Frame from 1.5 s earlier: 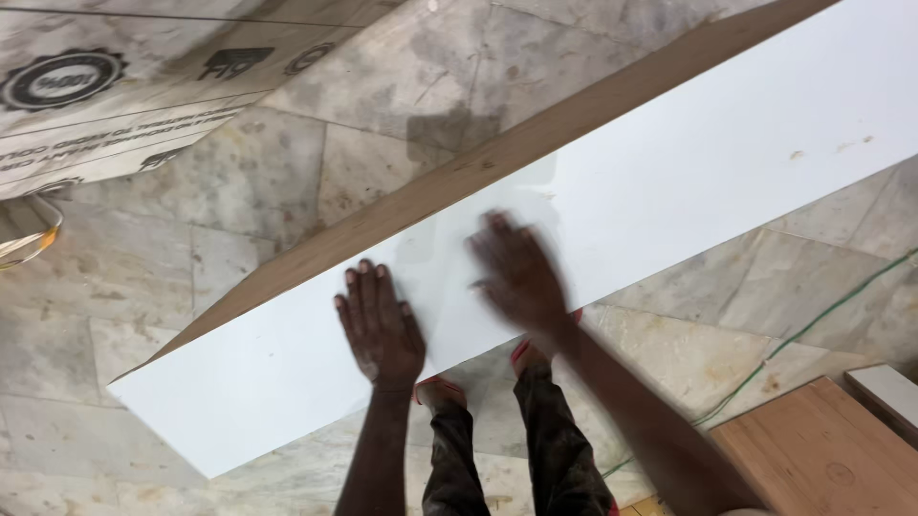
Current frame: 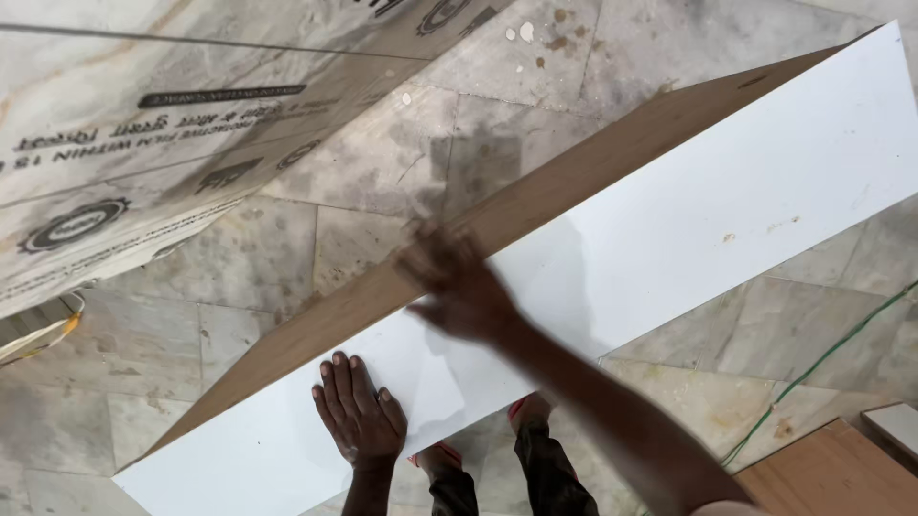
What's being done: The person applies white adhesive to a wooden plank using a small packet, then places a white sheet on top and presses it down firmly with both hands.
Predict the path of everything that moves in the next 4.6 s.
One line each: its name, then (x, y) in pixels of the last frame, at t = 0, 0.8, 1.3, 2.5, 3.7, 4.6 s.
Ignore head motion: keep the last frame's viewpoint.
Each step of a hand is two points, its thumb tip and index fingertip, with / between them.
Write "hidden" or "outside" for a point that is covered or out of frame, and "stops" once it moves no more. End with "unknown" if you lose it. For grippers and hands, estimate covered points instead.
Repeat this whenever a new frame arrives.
left hand: (379, 387)/(352, 359) (395, 376)/(364, 346) (393, 379)/(363, 350) (565, 288)/(523, 265) (572, 275)/(529, 251) (571, 277)/(526, 255)
right hand: (409, 314)/(395, 256) (449, 244)/(443, 193) (636, 143)/(670, 85) (586, 179)/(586, 121) (701, 138)/(731, 76) (601, 273)/(581, 219)

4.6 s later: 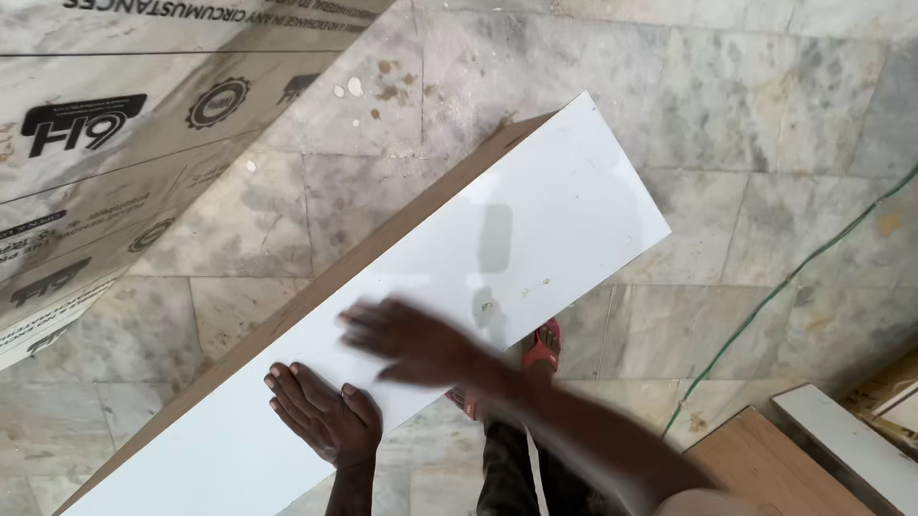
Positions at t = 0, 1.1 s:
left hand: (342, 387)/(291, 371) (350, 351)/(285, 348)
right hand: (389, 370)/(363, 321) (681, 248)/(719, 210)

